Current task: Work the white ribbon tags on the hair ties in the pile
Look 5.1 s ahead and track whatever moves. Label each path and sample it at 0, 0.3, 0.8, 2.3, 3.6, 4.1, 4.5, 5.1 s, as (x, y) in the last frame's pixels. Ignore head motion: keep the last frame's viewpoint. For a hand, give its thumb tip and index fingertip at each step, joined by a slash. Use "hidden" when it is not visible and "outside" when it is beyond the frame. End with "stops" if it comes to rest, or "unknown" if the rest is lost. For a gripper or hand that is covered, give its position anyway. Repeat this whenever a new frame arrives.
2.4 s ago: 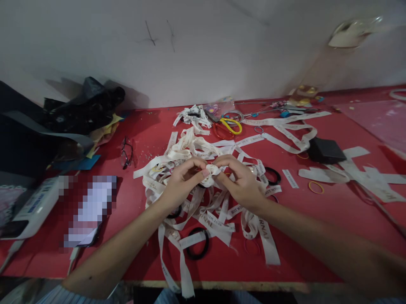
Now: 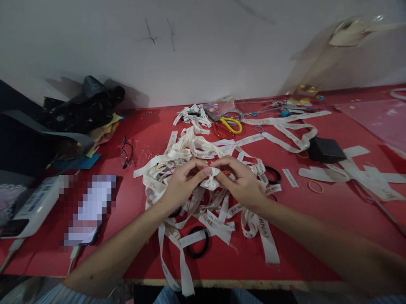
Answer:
small knotted white ribbon bow: (211, 177) (209, 177) (211, 177) (213, 171) (173, 135) (156, 129) (180, 143) (183, 147)
black hair tie: hidden hidden hidden hidden (202, 178) (202, 179) (204, 180) (210, 186)
left hand: (211, 169)/(209, 172) (209, 168)/(208, 172) (211, 170)/(209, 171) (211, 172)/(205, 164) (175, 147)/(172, 137) (174, 144)/(168, 129) (192, 162)/(191, 162) (179, 144)/(186, 154)
right hand: (215, 170)/(212, 168) (215, 171)/(212, 169) (215, 171)/(212, 169) (216, 170)/(212, 162) (205, 183)/(202, 184) (205, 184)/(202, 185) (205, 183)/(202, 184) (208, 178)/(203, 178)

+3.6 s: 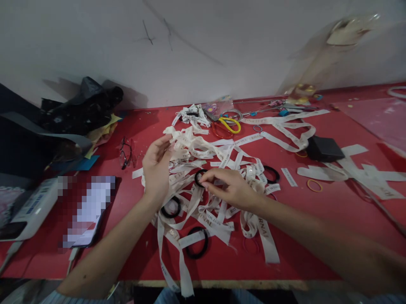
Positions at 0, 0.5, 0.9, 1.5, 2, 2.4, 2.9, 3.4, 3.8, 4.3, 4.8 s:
small knotted white ribbon bow: (171, 135) (154, 130) (179, 143) (182, 148) (190, 130) (195, 95) (200, 122) stops
black hair tie: (200, 178) (201, 179) (202, 180) (209, 187) stops
long white printed ribbon: hidden hidden hidden hidden hidden hidden hidden (190, 166) (202, 174) (195, 169) (210, 168)
left hand: (173, 148)/(170, 138) (172, 145)/(166, 129) (191, 162)/(190, 162) (178, 145)/(184, 154) (190, 125)/(194, 136) (189, 90)/(194, 102) (187, 137)/(188, 139) (181, 159)/(189, 160) (200, 180)/(205, 170) (187, 163)/(193, 157) (207, 179)/(210, 176)
right hand: (204, 184)/(201, 185) (204, 185)/(201, 185) (204, 183)/(201, 184) (207, 179)/(202, 178) (202, 186)/(191, 180) (202, 186)/(193, 183) (201, 187)/(194, 185) (205, 179)/(194, 177) (209, 178)/(206, 179) (206, 182)/(201, 189) (220, 182)/(203, 172)

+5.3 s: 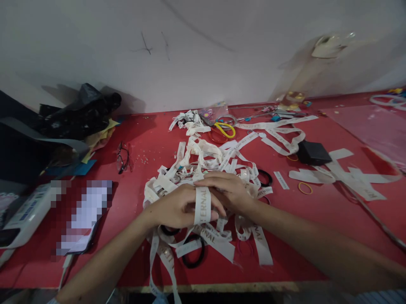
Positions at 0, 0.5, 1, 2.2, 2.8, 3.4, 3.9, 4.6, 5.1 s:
long white printed ribbon: (202, 204) (161, 178) (160, 169) (208, 232) (234, 241) (204, 210) (162, 177) (158, 174) (173, 185)
left hand: (217, 220)/(225, 220) (169, 158)/(190, 167) (163, 150)/(186, 154) (221, 255)/(245, 256) (226, 259)/(259, 281) (216, 213)/(240, 222) (168, 160)/(184, 158) (159, 155)/(181, 164) (184, 166)/(207, 195)
right hand: (205, 188)/(194, 187) (198, 186)/(200, 189) (210, 191)/(217, 201) (200, 190)/(191, 185) (216, 167)/(216, 149) (205, 193)/(192, 188) (195, 202)/(187, 182) (201, 182)/(197, 175) (205, 192)/(191, 175)

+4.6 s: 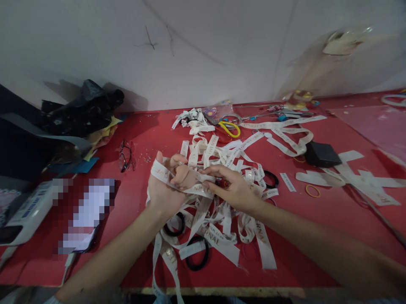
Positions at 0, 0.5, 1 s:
long white printed ribbon: (162, 173) (177, 185) (201, 191)
left hand: (162, 154)/(186, 163) (190, 166)/(213, 196) (223, 184)/(240, 208)
right hand: (205, 182)/(201, 174) (210, 192)/(195, 175) (217, 179)/(211, 170)

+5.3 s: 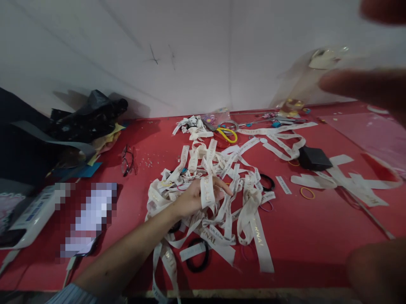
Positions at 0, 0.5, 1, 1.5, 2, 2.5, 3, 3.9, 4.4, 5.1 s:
long white printed ribbon: (207, 192) (207, 193) (208, 194) (205, 192) (195, 183) (184, 180) (190, 174) (212, 189) (212, 192) (197, 189)
left hand: (225, 195)/(230, 195) (225, 195)/(231, 197) (226, 200)/(230, 200) (229, 198)/(231, 204) (210, 180)/(220, 179) (193, 163)/(216, 168) (196, 160)/(211, 170) (215, 194)/(210, 196) (226, 206)/(228, 203) (211, 194)/(232, 193)

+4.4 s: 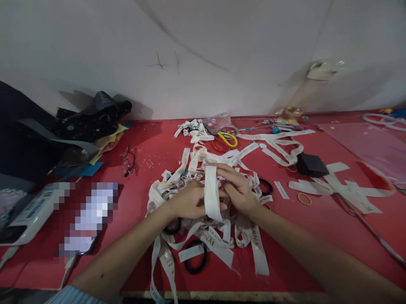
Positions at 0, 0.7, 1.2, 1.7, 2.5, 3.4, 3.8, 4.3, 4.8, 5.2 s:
long white printed ribbon: (212, 194) (198, 191) (191, 179) (198, 180) (204, 188) (201, 188) (206, 192) (207, 197) (205, 195) (204, 192)
left hand: (225, 209)/(227, 206) (212, 195)/(231, 196) (199, 169)/(218, 170) unknown
right hand: (224, 182)/(207, 173) (209, 177)/(207, 181) (206, 192)/(211, 201) (208, 193)/(213, 202) (210, 195)/(216, 203) (205, 197)/(209, 203) (205, 197)/(209, 196) (200, 209)/(210, 210) (209, 193)/(205, 198) (217, 199)/(206, 188)

